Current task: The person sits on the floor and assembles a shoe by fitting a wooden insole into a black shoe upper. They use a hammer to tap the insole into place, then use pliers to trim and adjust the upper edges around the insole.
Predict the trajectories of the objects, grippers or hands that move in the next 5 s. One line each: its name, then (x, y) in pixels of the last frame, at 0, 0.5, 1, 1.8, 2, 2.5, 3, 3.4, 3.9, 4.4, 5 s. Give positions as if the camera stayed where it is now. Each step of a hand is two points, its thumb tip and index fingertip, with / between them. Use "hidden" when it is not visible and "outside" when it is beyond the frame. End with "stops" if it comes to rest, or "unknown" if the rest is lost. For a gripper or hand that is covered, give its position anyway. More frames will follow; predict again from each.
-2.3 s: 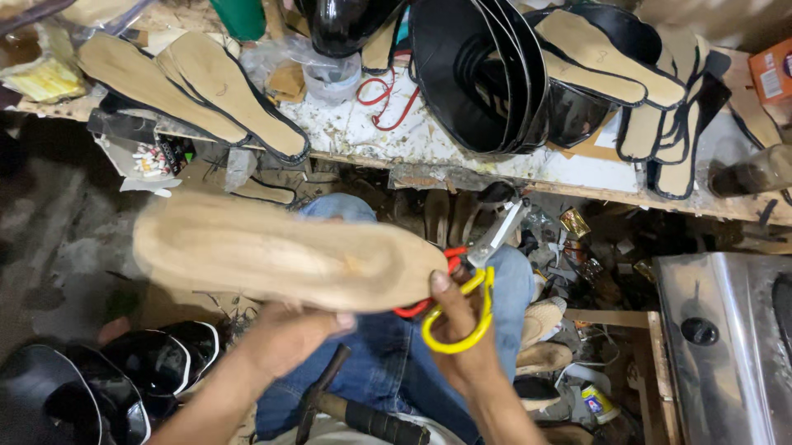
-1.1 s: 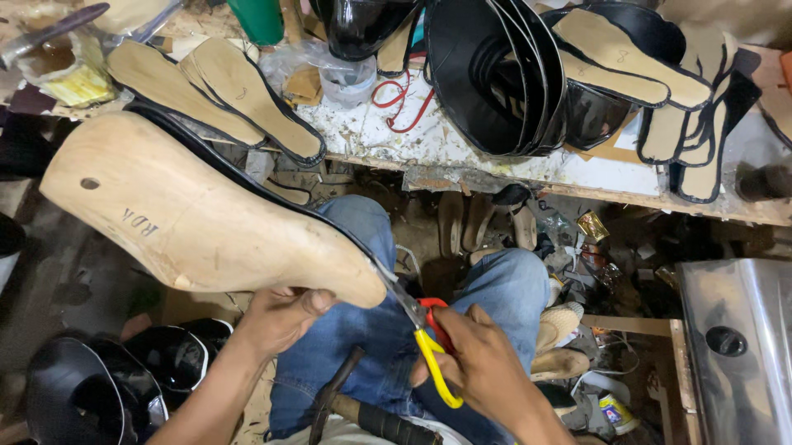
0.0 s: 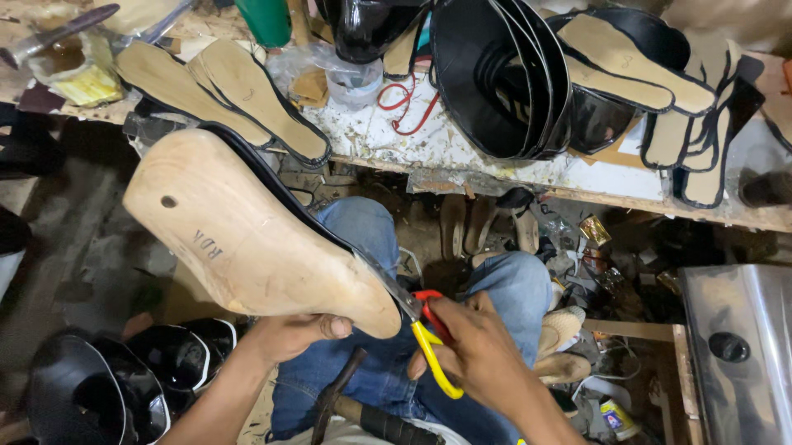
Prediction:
wooden shoe last with insole: (254, 241) (259, 224) (279, 237) (343, 234) (372, 254) (446, 248) (407, 270) (425, 341) (431, 283) (432, 301) (441, 296)
scissors with red and yellow handles: (421, 319) (416, 325) (418, 332) (456, 146) (445, 152) (455, 152) stops
stack of nested black shoe uppers: (500, 79) (500, 79) (500, 79) (500, 79) (500, 79) (500, 79) (500, 79) (500, 79) (500, 79) (504, 63) (652, 40)
left hand: (344, 330)/(354, 291) (337, 322)/(351, 283) (342, 335)/(353, 292) (368, 322)/(355, 267) (375, 325)/(371, 266) (393, 294)/(389, 239) (369, 293)/(373, 247) (396, 294)/(410, 260) (404, 271)/(402, 249) (388, 315)/(387, 301) (394, 321)/(413, 292)
right hand: (427, 348)/(426, 313) (394, 354)/(404, 304) (413, 366)/(412, 311) (458, 172)/(473, 145) (440, 161)/(449, 138) (446, 269)/(457, 221) (387, 350)/(402, 281) (405, 337)/(424, 271) (413, 296)/(435, 236) (572, 106)/(609, 60) (731, 41)/(722, 48)

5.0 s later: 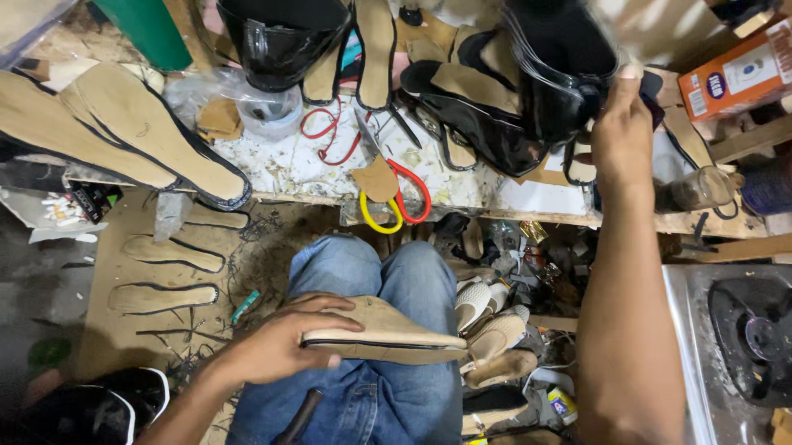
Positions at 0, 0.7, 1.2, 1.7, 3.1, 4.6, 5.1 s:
wooden shoe last with insole: (381, 331) (382, 313) (384, 309) (421, 334) (392, 309) (378, 315) (370, 313)
stack of nested black shoe uppers: (563, 64) (539, 115) stops
metal pincer pliers: hidden (423, 67) (438, 225) (434, 330) (526, 195) (483, 181) (483, 181)
left hand: (333, 366)/(352, 330) (347, 297)/(346, 284) (351, 289)/(350, 274) (402, 336)/(405, 316) (345, 295)/(343, 283) (350, 303)/(349, 292) (347, 301)/(347, 290)
right hand: (629, 73)/(623, 75) (424, 101)/(430, 90) (417, 244)/(427, 218) (457, 367)/(464, 352) (459, 176)/(462, 160) (384, 306)/(386, 298) (376, 309)/(376, 293)

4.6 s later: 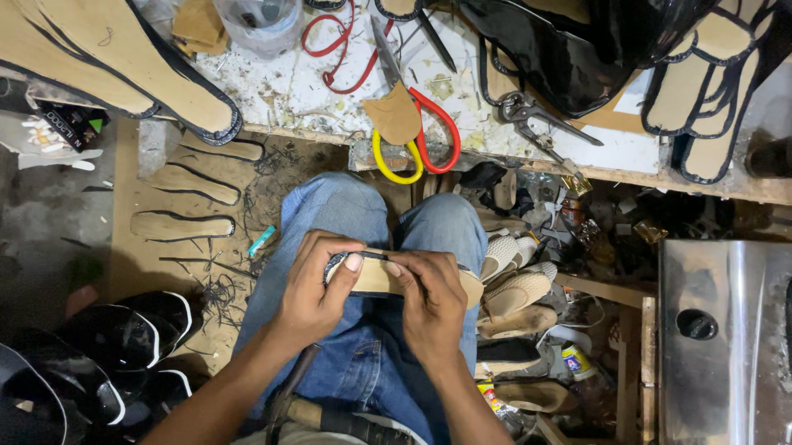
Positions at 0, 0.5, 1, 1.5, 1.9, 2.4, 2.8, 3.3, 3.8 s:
wooden shoe last with insole: (386, 276) (378, 272) (414, 280) (408, 276) (401, 271) stops
hammer with black-wrapped handle: (324, 418) (324, 418) (324, 418) (395, 375) (425, 299) (418, 289) (433, 293) (414, 285) (447, 299)
left hand: (356, 260)/(355, 247) (353, 257)/(353, 245) (354, 258)/(378, 227) (367, 252)/(364, 204) (369, 250)/(357, 199) (367, 251)/(353, 201) (372, 251)/(364, 190) (368, 255)/(343, 182) (368, 255)/(347, 196)
right hand: (394, 266)/(397, 257) (385, 268)/(386, 250) (334, 384)/(340, 365) (398, 401)/(398, 355) (420, 325)/(428, 275) (419, 328)/(432, 276) (434, 335)/(450, 282) (421, 326)/(436, 274) (442, 337)/(454, 281)

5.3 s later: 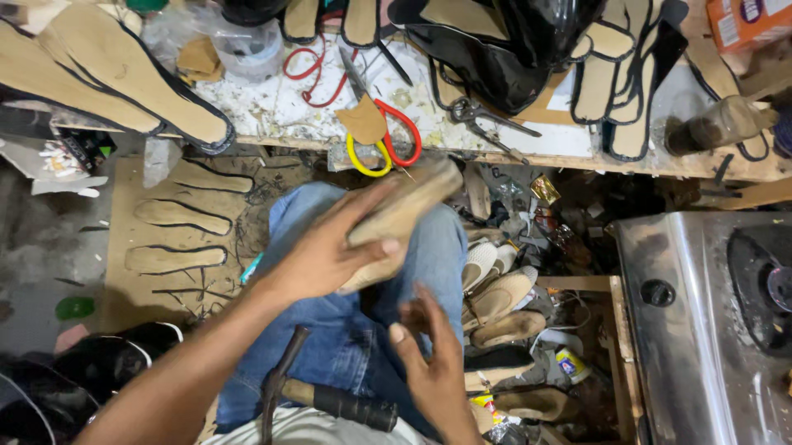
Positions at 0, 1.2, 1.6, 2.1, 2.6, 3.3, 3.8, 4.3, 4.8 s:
wooden shoe last with insole: (398, 220) (728, 332) outside (649, 269) (410, 254) (345, 258) (338, 265) (316, 291) (312, 269)
left hand: (397, 252)/(392, 184) (360, 215)/(381, 219) (235, 229)/(256, 227) (283, 238)/(298, 229) (374, 241)/(395, 235) (296, 301)/(295, 234) (288, 287)/(292, 235) (271, 302)/(276, 264) (291, 283)/(277, 237)
right hand: (390, 334)/(411, 290) (677, 358)/(675, 345) outside (781, 322)/(791, 329) (459, 302)/(453, 265) (449, 251)/(444, 236) (416, 278)/(431, 252) (395, 312)/(406, 256) (397, 310)/(404, 251)

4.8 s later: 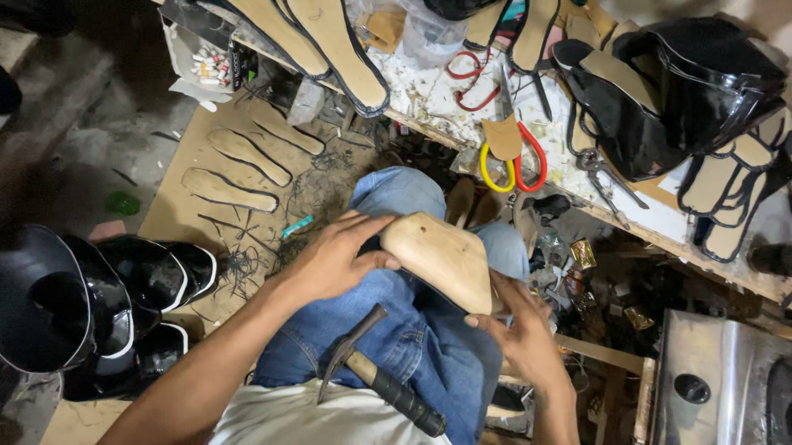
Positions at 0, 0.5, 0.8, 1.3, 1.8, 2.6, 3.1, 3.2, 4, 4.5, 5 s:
wooden shoe last with insole: (439, 262) (433, 267) (428, 270) (428, 270) (428, 270) (428, 270) (428, 270) (428, 270) (467, 293) (434, 274) (450, 284)
glossy black shoe upper with white trim: (43, 299) (43, 299) (29, 290) (18, 293) (22, 302) (340, 263) (419, 265) (427, 263) (750, 394) outside outside
left hand: (396, 265)/(395, 217) (309, 256)/(301, 220) (100, 293)/(55, 284) (79, 315)/(71, 303) (71, 330)/(70, 326) (168, 213)/(226, 200) (304, 216)/(340, 194) (319, 215)/(352, 195) (473, 351)/(489, 315) (390, 279)/(403, 232) (395, 284)/(418, 238)
right hand: (470, 324)/(492, 272) (466, 301)/(490, 253) (493, 267)/(503, 244) (345, 271)/(347, 252) (341, 291)/(339, 268) (454, 254)/(437, 224) (548, 259)/(523, 240) (551, 262)/(528, 240) (674, 436)/outside outside outside

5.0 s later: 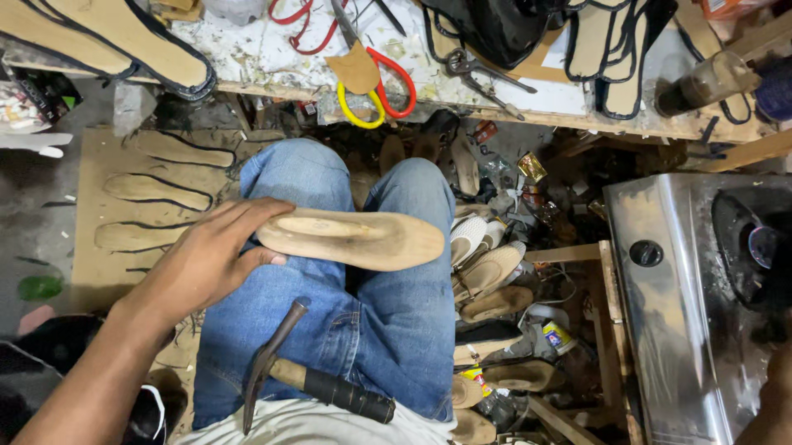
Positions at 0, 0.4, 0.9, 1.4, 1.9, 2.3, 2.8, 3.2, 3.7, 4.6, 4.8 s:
wooden shoe last with insole: (350, 239) (348, 239) (348, 239) (348, 239) (348, 239) (348, 239) (365, 251) (365, 255) (352, 249) (349, 234) (324, 205)
glossy black shoe upper with white trim: (784, 294) (783, 301) outside (343, 236) (377, 211) (371, 212) (378, 225) (383, 237) (395, 261) (370, 214) (370, 199)
left hand: (283, 260)/(289, 203) (250, 238)/(251, 189) (259, 210)/(266, 186) (326, 250)/(343, 235) (170, 211)/(260, 179) (241, 217)/(254, 199) (309, 288)/(284, 229) (307, 281)/(290, 233) (288, 266)/(276, 230) (265, 249)/(250, 206) (252, 210)/(236, 167)
right hand: (762, 315)/(761, 314) (757, 337)/(768, 340) outside (453, 373)/(480, 244) (503, 201)/(476, 180) (440, 227)/(425, 219) (469, 249)/(458, 239) (470, 248)/(463, 237) (460, 248)/(455, 246) (482, 230)/(475, 217) (486, 225)/(478, 210)

